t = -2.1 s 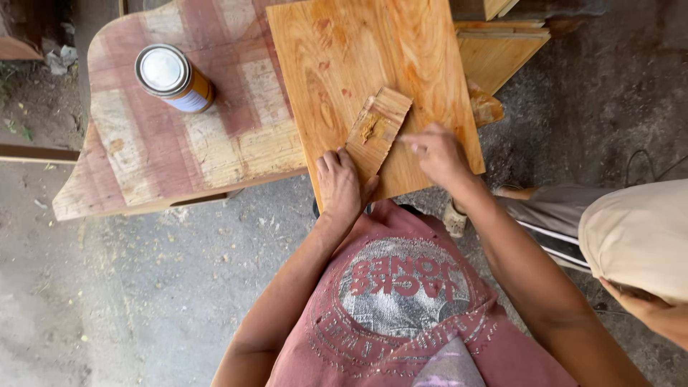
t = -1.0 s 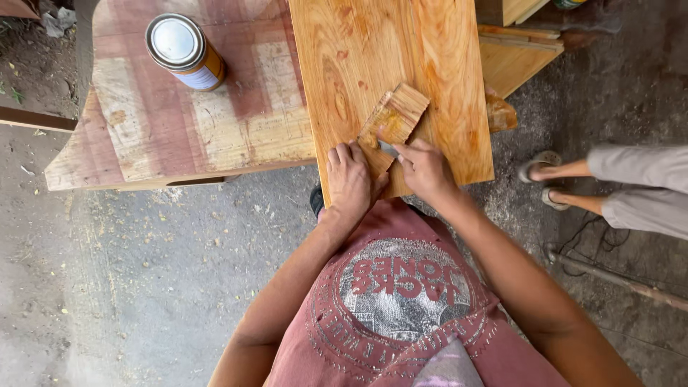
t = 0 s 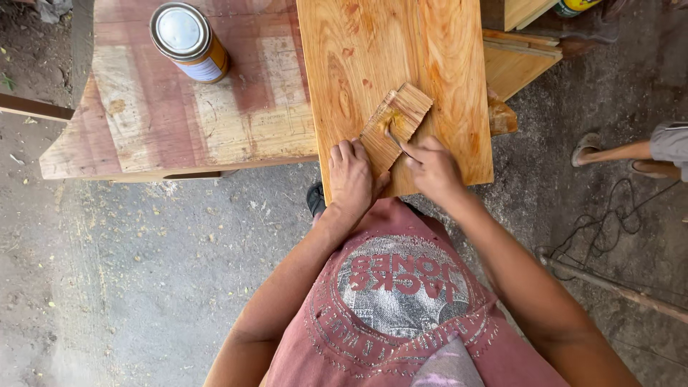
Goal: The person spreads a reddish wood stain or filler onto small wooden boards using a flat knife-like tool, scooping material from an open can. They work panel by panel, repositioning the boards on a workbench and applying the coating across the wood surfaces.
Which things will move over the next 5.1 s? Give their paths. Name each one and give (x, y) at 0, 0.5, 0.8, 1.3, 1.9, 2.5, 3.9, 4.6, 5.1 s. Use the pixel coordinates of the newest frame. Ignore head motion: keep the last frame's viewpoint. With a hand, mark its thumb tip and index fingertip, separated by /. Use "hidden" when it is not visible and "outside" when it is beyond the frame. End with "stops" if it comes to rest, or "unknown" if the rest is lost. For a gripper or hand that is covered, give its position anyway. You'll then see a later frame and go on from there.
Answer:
knife with dark handle: (402, 147) (398, 130) (400, 134) (400, 133) (405, 145) (404, 138) (425, 140) (416, 133) (440, 118)
right hand: (414, 152)/(407, 139) (419, 138)/(412, 132) (423, 137)/(412, 132) (422, 139)/(412, 133) (417, 151)/(410, 138) (411, 135)/(404, 124) (431, 152)/(423, 144) (427, 149)/(414, 131) (444, 128)/(438, 107)

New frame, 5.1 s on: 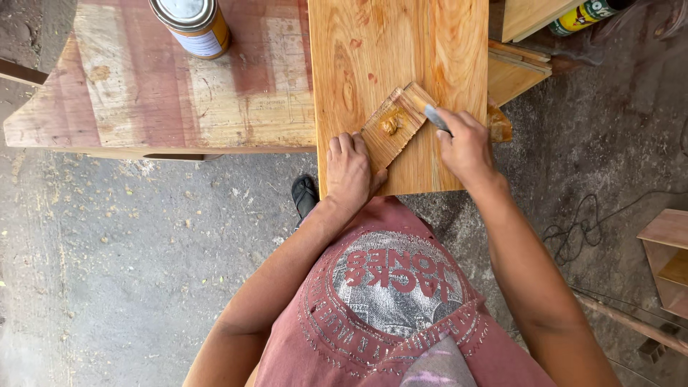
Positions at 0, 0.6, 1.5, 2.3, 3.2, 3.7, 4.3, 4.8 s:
knife with dark handle: (437, 119) (433, 119) (437, 126) (474, 160) (429, 155) (436, 149) (488, 170) (562, 135)
small wooden putty mixing board: (394, 126) (395, 128) (400, 133) (414, 149) (425, 144) (424, 141) (427, 139) (551, 154)
left hand: (383, 172)/(353, 132) (382, 173)/(354, 133) (387, 183)/(359, 137) (365, 160)/(384, 107) (387, 179)/(375, 128) (389, 177)/(377, 124) (384, 177)/(373, 125) (496, 195)/(485, 149)
right hand: (441, 129)/(437, 109) (443, 132)/(430, 116) (444, 133)/(430, 120) (474, 166)/(470, 165) (436, 171)/(434, 154) (448, 167)/(441, 145) (491, 181)/(494, 169) (548, 140)/(542, 148)

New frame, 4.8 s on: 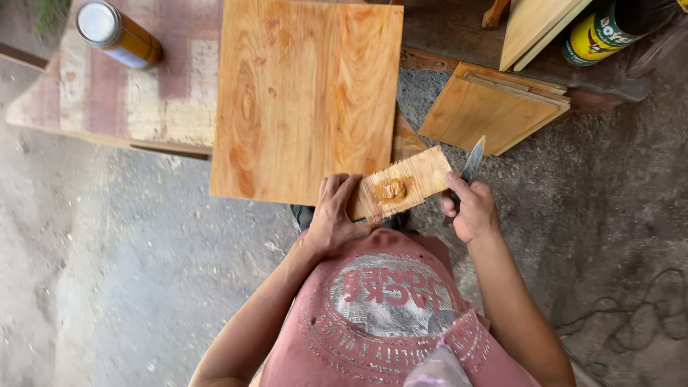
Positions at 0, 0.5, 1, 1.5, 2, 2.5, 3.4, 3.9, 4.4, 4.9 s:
knife with dark handle: (468, 172) (564, 109) outside outside (398, 45) (413, 66) (438, 69) (407, 45) (418, 25) (418, 49)
small wooden putty mixing board: (400, 184) (473, 100) outside outside stops
left hand: (373, 223)/(358, 175) (394, 178)/(358, 124) (372, 168)/(341, 156) (387, 187)/(353, 186) (385, 136)/(354, 135) (382, 139)/(365, 140) (378, 137)/(365, 139) (380, 137)/(363, 140) (378, 137)/(364, 139) (372, 131)/(366, 133)
right hand: (451, 175)/(447, 184) (539, 108)/(540, 113) outside outside (397, 56)/(388, 32) (411, 76)/(401, 56) (433, 77)/(423, 56) (401, 47)/(406, 53) (427, 26)/(416, 17) (430, 51)/(419, 41)

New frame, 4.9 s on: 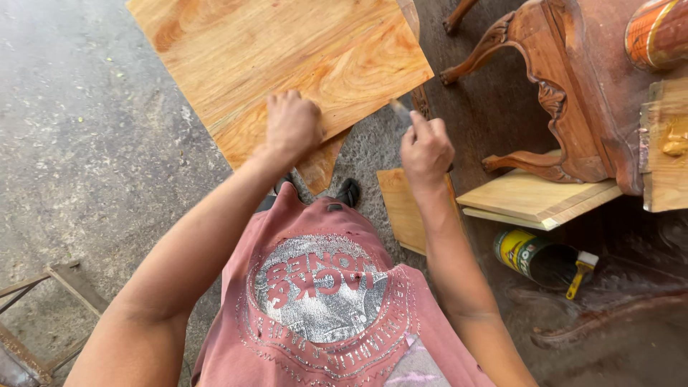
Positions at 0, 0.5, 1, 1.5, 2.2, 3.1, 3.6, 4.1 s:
knife with dark handle: (407, 117) (414, 82) (410, 37) (412, 34) (400, 40) (405, 36) (417, 31) (425, 12)
left hand: (315, 127)/(311, 123) outside outside outside outside outside outside outside
right hand: (412, 128)/(414, 113) (420, 93)/(419, 80) (417, 53)/(414, 36) (422, 52)/(417, 36) (411, 56)/(407, 40) (410, 57)/(407, 42) (428, 38)/(417, 27) (437, 13)/(423, 15)

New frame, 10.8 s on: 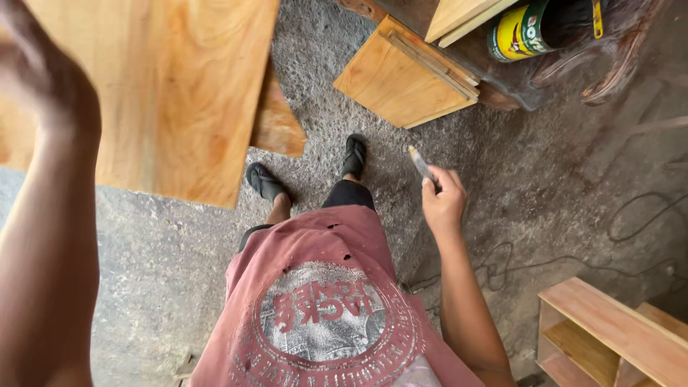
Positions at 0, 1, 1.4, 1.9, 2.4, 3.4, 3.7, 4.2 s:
knife with dark handle: (426, 172) (443, 84) (443, 88) (436, 89) (435, 88) (443, 90) (445, 99) (347, 153)
left hand: (26, 26)/outside (413, 82)/(409, 60) (411, 82)/(407, 71) (415, 85)/(410, 65) (415, 87)/(411, 64) (415, 93)/(418, 56) (381, 154)/(379, 133) (278, 204)/(274, 195)
right hand: (429, 177)/(432, 166) (446, 82)/(445, 72) (442, 92)/(443, 77) (437, 90)/(439, 81) (436, 91)/(436, 85) (437, 92)/(448, 70) (444, 88)/(455, 80) (346, 153)/(347, 149)

